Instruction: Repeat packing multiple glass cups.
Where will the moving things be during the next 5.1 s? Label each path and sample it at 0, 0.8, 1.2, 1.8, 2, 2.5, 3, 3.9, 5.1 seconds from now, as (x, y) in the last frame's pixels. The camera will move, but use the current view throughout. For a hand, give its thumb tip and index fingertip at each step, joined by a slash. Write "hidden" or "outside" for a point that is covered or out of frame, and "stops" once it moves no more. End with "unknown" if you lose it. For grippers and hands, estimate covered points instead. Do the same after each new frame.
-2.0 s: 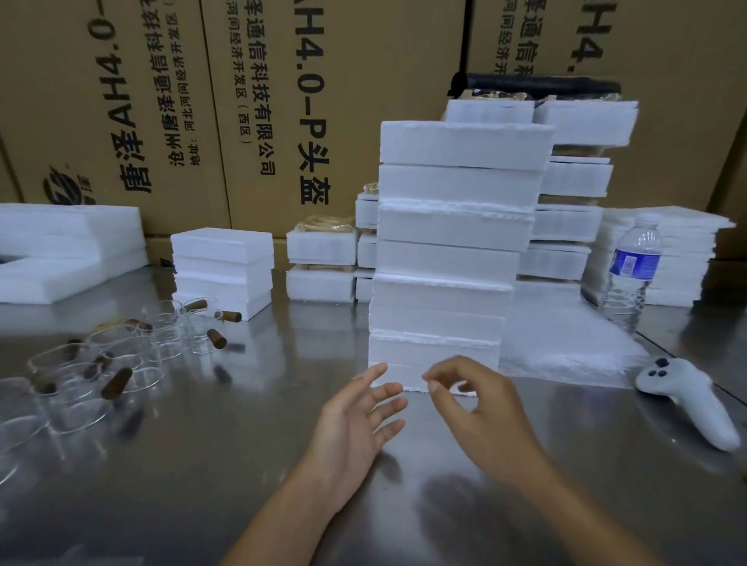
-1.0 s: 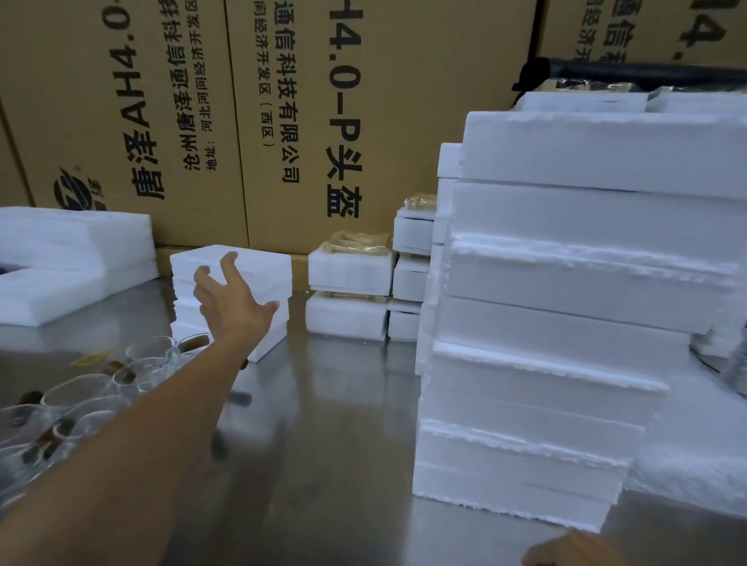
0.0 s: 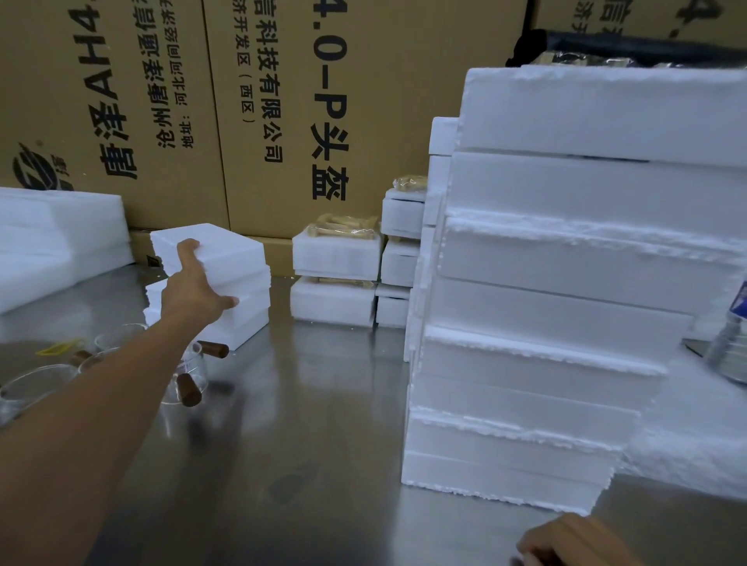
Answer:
white foam box lid: hidden hidden hidden hidden (207, 205) (307, 486) (420, 523) outside outside
white foam box base: hidden hidden hidden hidden (194, 247) outside outside outside outside

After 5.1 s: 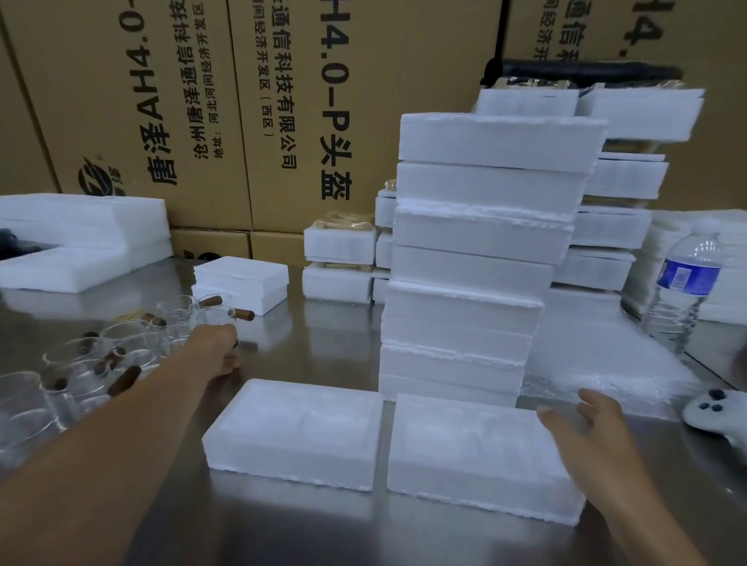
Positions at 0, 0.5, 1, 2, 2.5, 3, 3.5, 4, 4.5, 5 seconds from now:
glass cup with wooden handle: (212, 326) (253, 299) (388, 348) (441, 389) (413, 391) (420, 388) (408, 379) (334, 344) (387, 373) (450, 417)
clear bubble wrap bag: (607, 356) (607, 356) (607, 356) (607, 356) (607, 356) (602, 358) (596, 355) (474, 435) (442, 487) (442, 487)
left hand: (229, 336)/(234, 344) (277, 321)/(281, 321) (452, 383)/(461, 394) (446, 406)/(438, 370) (422, 411)/(427, 360) (417, 416)/(436, 354) (407, 397)/(430, 343) (307, 353)/(360, 315) (390, 400)/(409, 328) (482, 451)/(451, 367)
right hand: (536, 406)/(571, 382) (534, 398)/(572, 370) (445, 430)/(452, 388) (511, 379)/(482, 382) (563, 382)/(556, 383) (532, 385)/(541, 372) (599, 354)/(592, 369) (408, 455)/(400, 454) (477, 436)/(525, 357) (502, 415)/(488, 396)

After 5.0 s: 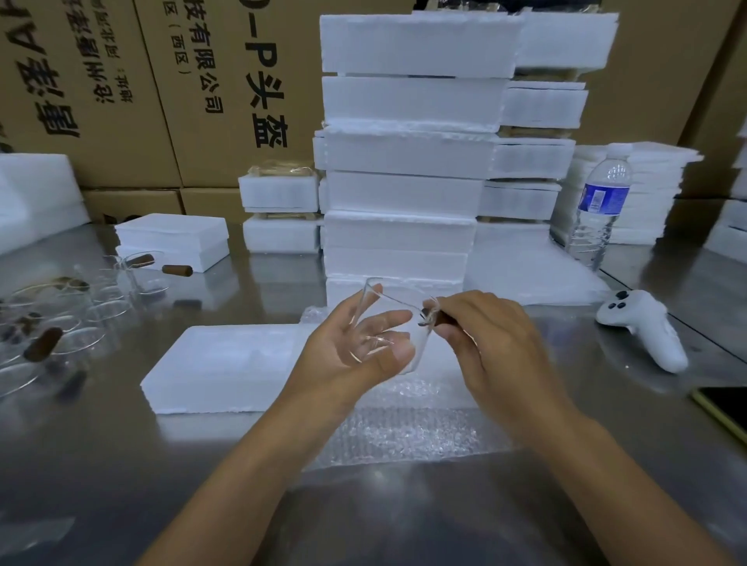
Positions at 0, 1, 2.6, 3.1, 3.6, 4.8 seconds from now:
glass cup with wooden handle: (390, 324) (483, 242) hidden (394, 322) (363, 316) (379, 333)
clear bubble wrap bag: (403, 397) (363, 373) (425, 345) (448, 371) (426, 350) (442, 318)
left hand: (416, 341)/(388, 278) (370, 330)/(375, 335) (344, 298)/(344, 292) (394, 330)/(379, 299) (379, 314)/(370, 295) (420, 359)/(379, 304)
right hand: (438, 317)/(426, 306) (489, 279)/(483, 265) unknown

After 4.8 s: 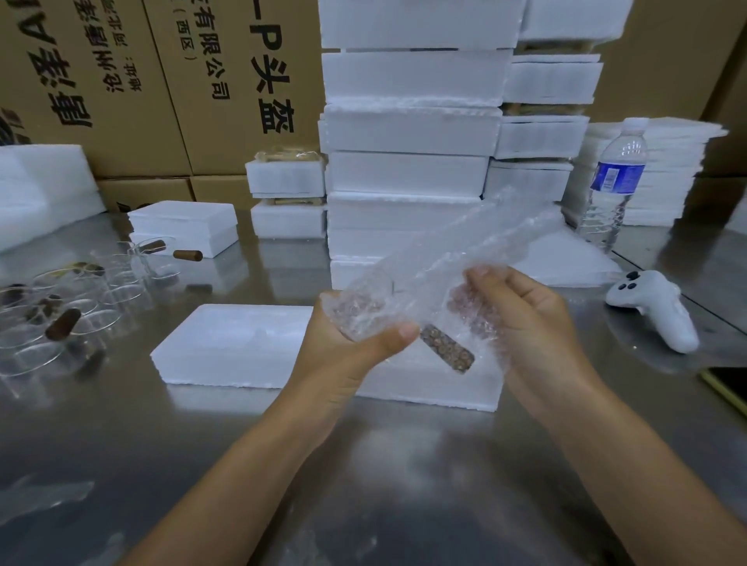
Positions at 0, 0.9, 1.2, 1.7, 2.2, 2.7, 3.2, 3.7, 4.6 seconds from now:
white foam box lid: (239, 344) (239, 344) (239, 344) (239, 344) (239, 344) (239, 344) (239, 344) (239, 344) (219, 357)
glass cup with wooden handle: (379, 310) (397, 338) (386, 321) (377, 314) (368, 308) (378, 316) (374, 323) stops
clear bubble wrap bag: (438, 292) (423, 314) (392, 317) (394, 309) (387, 307) (396, 318) (389, 325) stops
left hand: (418, 334)/(380, 283) (444, 367)/(414, 317) (438, 347)/(396, 277) (421, 334)/(374, 308) (397, 317)/(368, 280) (390, 325)/(362, 282) (374, 305)/(344, 273) (318, 323)/(313, 322) (325, 319)/(310, 310)
right hand: (467, 269)/(459, 279) (419, 317)/(440, 275) (417, 306)/(398, 312) (448, 281)/(443, 263) (431, 296)/(434, 288) (438, 307)/(443, 305) (428, 320)/(432, 300) (434, 319)/(438, 334) (430, 325)/(416, 319)

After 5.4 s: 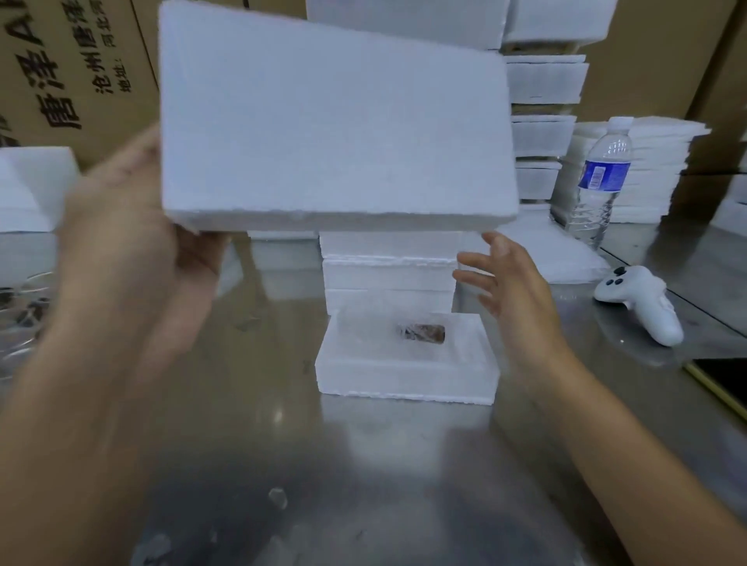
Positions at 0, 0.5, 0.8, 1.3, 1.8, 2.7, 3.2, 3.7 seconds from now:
white foam box lid: (327, 326) (419, 307) (412, 301) (405, 313) (401, 320) (290, 337) (223, 278) (268, 231)
white foam box base: (406, 364) (406, 364) (406, 364) (406, 364) (395, 378) (315, 401) (240, 318) (281, 258)
right hand: (490, 232)/(475, 231) (487, 258)/(479, 257) (484, 261)/(466, 265) (465, 287)/(452, 290) (462, 299)/(452, 303) (426, 294)/(408, 306) (365, 365)/(366, 323) (353, 366)/(348, 333)

